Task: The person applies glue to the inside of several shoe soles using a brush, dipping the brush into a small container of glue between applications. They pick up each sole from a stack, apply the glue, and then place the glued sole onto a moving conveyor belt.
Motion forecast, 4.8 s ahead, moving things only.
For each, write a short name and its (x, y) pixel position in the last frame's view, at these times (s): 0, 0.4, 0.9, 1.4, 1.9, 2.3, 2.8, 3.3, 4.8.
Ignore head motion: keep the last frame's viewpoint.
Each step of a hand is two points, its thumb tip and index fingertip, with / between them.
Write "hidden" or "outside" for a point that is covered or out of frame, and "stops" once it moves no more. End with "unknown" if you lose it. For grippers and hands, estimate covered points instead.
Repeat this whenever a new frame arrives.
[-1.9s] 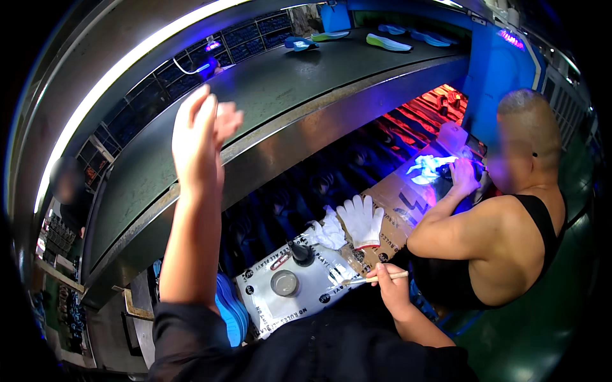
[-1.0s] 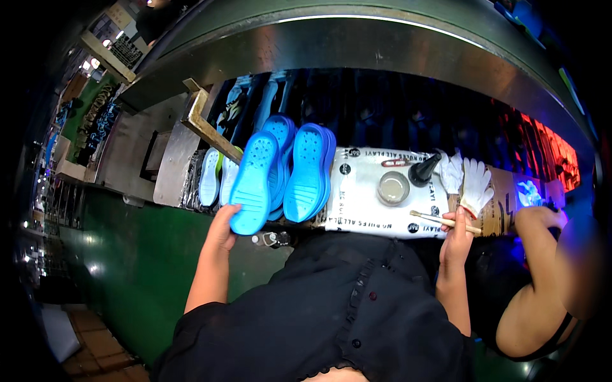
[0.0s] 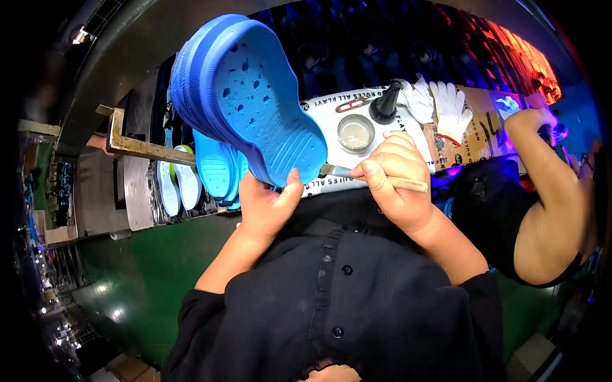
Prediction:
wooden-handled glue brush: (373, 178) (373, 180) (370, 187) (373, 189) (372, 185) (383, 181) (391, 187) (448, 174) (394, 136)
blue shoe sole: (253, 103) (262, 104) (263, 102) (260, 106) (272, 108) (265, 108) (263, 107) (364, 76) hidden
left hand: (295, 174)/(287, 157) (298, 176)/(292, 161) (300, 173)/(289, 157) (299, 171)/(286, 154) (300, 174)/(292, 163) (303, 171)/(291, 155) (309, 170)/(304, 161) (359, 160)/(347, 110) (239, 174)/(231, 169)
right hand: (365, 164)/(367, 175) (366, 167)/(369, 174) (359, 180)/(368, 185) (363, 180)/(366, 188) (365, 179)/(368, 182) (376, 171)/(377, 175) (395, 172)/(385, 182) (458, 158)/(441, 168) (390, 125)/(385, 131)

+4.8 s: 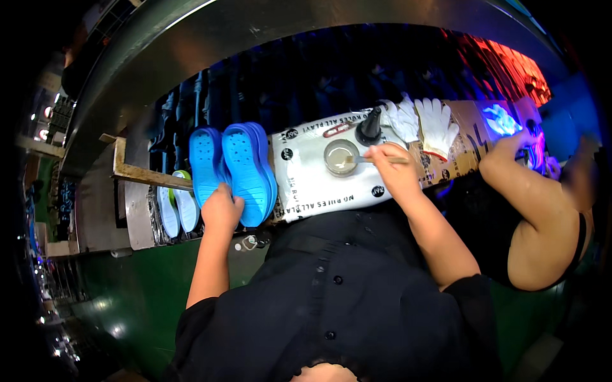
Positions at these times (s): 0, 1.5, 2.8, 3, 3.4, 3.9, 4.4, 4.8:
wooden-handled glue brush: (379, 159) (363, 204) (355, 209) (348, 211) (353, 207) (378, 211) (440, 197) (445, 196)
blue shoe sole: (247, 174) (249, 128) (254, 132) (252, 133) (260, 136) (238, 128) (410, 77) hidden
left hand: (235, 197)/(227, 192) (288, 187)/(263, 159) (290, 196)/(263, 170) (292, 196)/(267, 172) (295, 199)/(277, 178) (289, 195)/(276, 173) (437, 113)/(421, 75) outside
right hand: (374, 150)/(370, 155) (361, 191)/(357, 197) (341, 201)/(350, 205) (336, 204)/(346, 208) (342, 200)/(350, 205) (370, 197)/(373, 205) (444, 182)/(433, 193) (453, 182)/(439, 190)

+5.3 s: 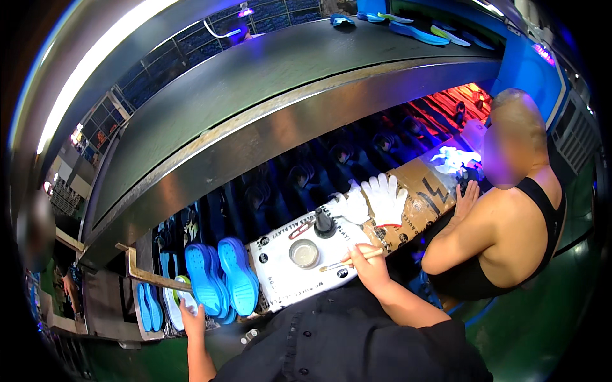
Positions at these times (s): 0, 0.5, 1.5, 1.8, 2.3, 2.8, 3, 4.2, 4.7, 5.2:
wooden-handled glue brush: (352, 261) (354, 265) (309, 290) (309, 290) (305, 293) (301, 292) (308, 293) (351, 284) (396, 268) (406, 243)
blue shoe sole: (203, 279) (199, 279) (221, 256) (223, 255) (220, 255) (215, 252) (216, 252) (229, 240) (353, 149) (407, 34)
left hand: (199, 306)/(186, 299) (196, 304)/(201, 298) (256, 296)/(238, 279) (259, 296)/(241, 280) (261, 295)/(243, 284) (256, 293)/(238, 279) (255, 292)/(236, 277) (267, 287)/(244, 269) (369, 193)/(370, 165) (332, 81)/(327, 70)
right hand: (350, 248)/(345, 260) (357, 249)/(350, 263) (299, 283)/(305, 289) (297, 286)/(306, 289) (295, 290)/(302, 293) (294, 286)/(298, 290) (300, 287)/(304, 290) (350, 273)/(346, 281) (403, 254)/(391, 265) (411, 230)/(400, 241)

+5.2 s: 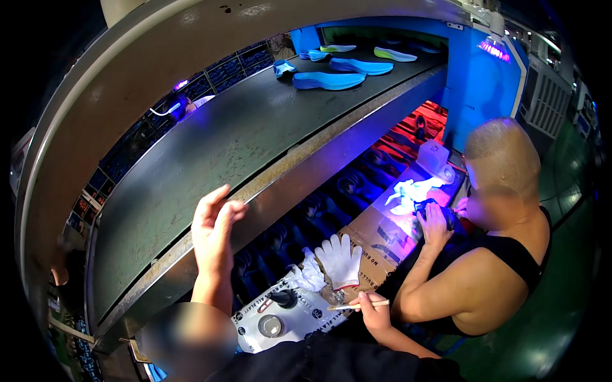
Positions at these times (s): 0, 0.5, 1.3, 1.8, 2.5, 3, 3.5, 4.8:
wooden-handled glue brush: (359, 306) (335, 322) (272, 335) (180, 167) (182, 176) (182, 175) (183, 174) (204, 357)
left hand: (229, 206)/(226, 188) (220, 340)/(217, 329) (265, 342)/(291, 321) (175, 154)/(185, 161) (178, 165)/(187, 177) (179, 165)/(186, 178) (179, 165)/(187, 178) (198, 352)/(209, 358)
right hand: (361, 294)/(353, 304) (334, 311)/(329, 319) (288, 349)/(270, 315) (387, 71)/(382, 66) (363, 84)/(366, 72) (361, 78)/(367, 76) (373, 65)/(379, 70) outside

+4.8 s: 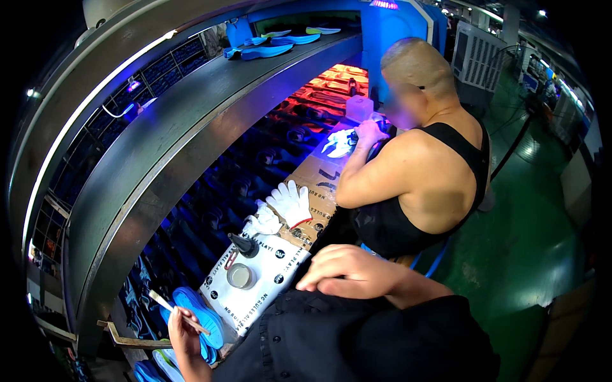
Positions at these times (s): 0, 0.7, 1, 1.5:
wooden-handled glue brush: (179, 313) (188, 317) (223, 309) (230, 290)
left hand: (172, 308)/(185, 314) (181, 313)/(191, 316) (214, 306)/(228, 304) (227, 318)/(223, 310)
right hand: (320, 288)/(310, 288) (360, 312)/(349, 307) (274, 327)/(246, 292) (234, 281)/(224, 280)

